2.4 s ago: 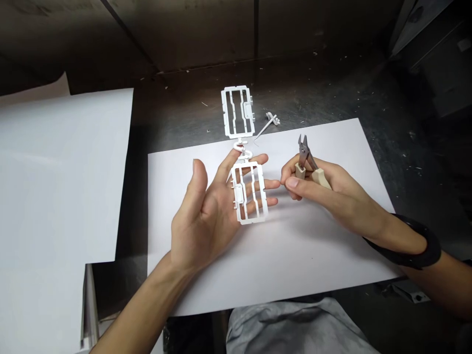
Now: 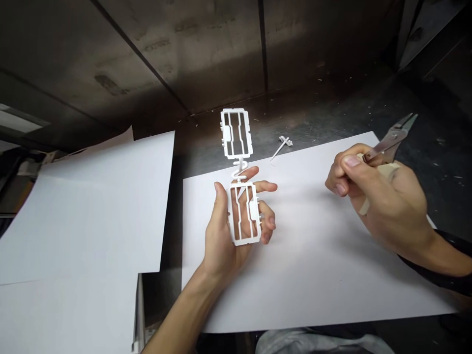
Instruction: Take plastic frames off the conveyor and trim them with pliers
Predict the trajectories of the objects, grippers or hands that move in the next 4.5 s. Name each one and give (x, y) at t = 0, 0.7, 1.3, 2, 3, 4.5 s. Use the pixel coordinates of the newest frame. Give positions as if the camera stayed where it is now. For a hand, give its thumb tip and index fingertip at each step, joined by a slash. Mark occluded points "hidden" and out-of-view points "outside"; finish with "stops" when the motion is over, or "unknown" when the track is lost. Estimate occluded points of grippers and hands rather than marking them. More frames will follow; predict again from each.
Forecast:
cutting pliers with cream handles: (383, 152) (374, 153) (364, 157) (356, 154) (315, 208) (315, 221)
white plastic frame with sprue: (240, 175) (236, 175) (277, 193) (282, 194) (280, 179) (294, 201)
left hand: (221, 178)/(258, 171) (217, 181)/(256, 175) (257, 193)/(297, 203) (263, 198)/(298, 207) (286, 213)/(275, 169) (301, 229)/(305, 197)
right hand: (341, 159)/(341, 182) (334, 161)/(340, 176) (333, 160)/(331, 177) (336, 150)/(325, 173) (312, 214)/(330, 219) (297, 234)/(333, 240)

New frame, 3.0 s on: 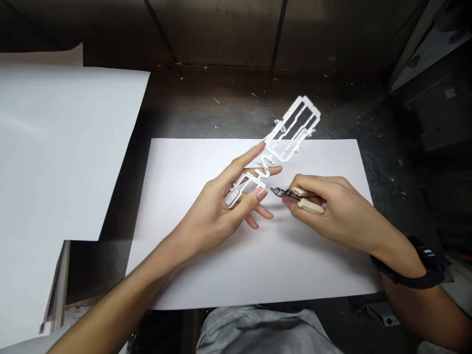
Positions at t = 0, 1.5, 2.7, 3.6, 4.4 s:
cutting pliers with cream handles: (295, 197) (291, 210) (313, 207) (319, 163) (316, 166)
white plastic frame with sprue: (270, 157) (279, 184) (250, 195) (274, 193) (269, 199)
left hand: (269, 194)/(267, 146) (280, 213)/(290, 183) (277, 203)/(282, 186) (233, 155)/(252, 156) (267, 183)/(271, 165)
right hand: (290, 202)/(306, 209) (272, 220)/(303, 230) (286, 210)/(320, 222) (291, 176)/(294, 202) (286, 186)/(291, 192)

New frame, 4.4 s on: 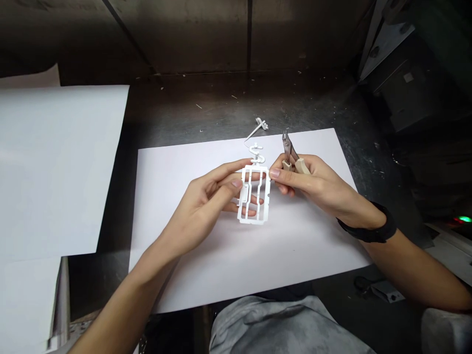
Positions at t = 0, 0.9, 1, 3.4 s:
cutting pliers with cream handles: (291, 156) (291, 166) (286, 174) hidden
white plastic frame with sprue: (254, 192) (231, 187) (227, 185) hidden
left hand: (249, 177)/(254, 161) (249, 182)/(242, 146) (243, 178)/(235, 141) (226, 174)/(225, 159)
right hand: (267, 177)/(274, 183) (270, 178)/(279, 193) (267, 183)/(276, 197) unknown

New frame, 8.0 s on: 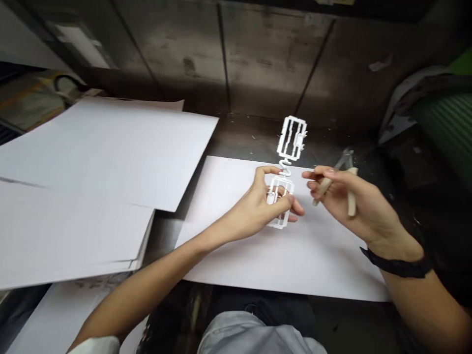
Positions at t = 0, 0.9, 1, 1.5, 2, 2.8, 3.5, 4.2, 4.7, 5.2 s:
cutting pliers with cream handles: (341, 175) (324, 174) (326, 174) (333, 165) (298, 199) (296, 201) (312, 187) (305, 198) (301, 198) (348, 157)
white plastic frame with sprue: (286, 170) (269, 155) (269, 156) (274, 157) (270, 157) (271, 160) (270, 162) (267, 167) (265, 161) (291, 198)
left hand: (300, 195)/(284, 175) (257, 153)/(279, 152) (256, 152)/(278, 151) (251, 148)/(286, 155) (273, 160)/(280, 155) (285, 178)/(282, 157) (281, 177)/(281, 159) (285, 184)/(286, 162) (285, 180)/(281, 156) (297, 209)/(304, 212)
right hand: (322, 170)/(321, 176) (326, 163)/(309, 169) (327, 163)/(310, 167) (325, 161)/(320, 176) (282, 199)/(288, 214) (277, 206)/(285, 215) (291, 191)/(293, 203) (282, 206)/(278, 211) (277, 209)/(279, 214) (333, 161)/(325, 173)

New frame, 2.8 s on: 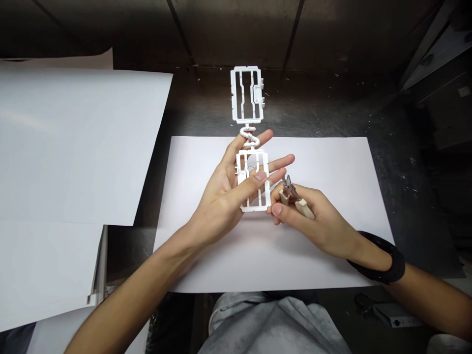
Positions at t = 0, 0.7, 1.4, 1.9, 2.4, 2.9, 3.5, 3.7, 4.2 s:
cutting pliers with cream handles: (294, 197) (318, 176) (308, 197) (301, 197) (379, 118) (399, 113) (450, 100) (382, 125) (332, 161)
white plastic frame with sprue: (250, 139) (248, 142) (245, 151) (240, 141) (286, 195) (264, 125) (308, 156) (267, 102) (236, 130)
left hand: (275, 170)/(268, 130) (269, 166)/(266, 134) (275, 179)/(274, 140) (273, 175)/(265, 131) (296, 223)/(307, 216) (258, 145)/(261, 138) (228, 115)/(298, 158) (278, 165)/(294, 158) (256, 160)/(260, 134)
right hand: (268, 205)/(278, 217) (285, 185)/(290, 200) (273, 208)/(269, 215) (267, 212)/(270, 219) (353, 129)/(336, 147) (367, 108)/(350, 118) (387, 114)/(377, 126) (338, 134)/(331, 133) (305, 167)/(291, 177)

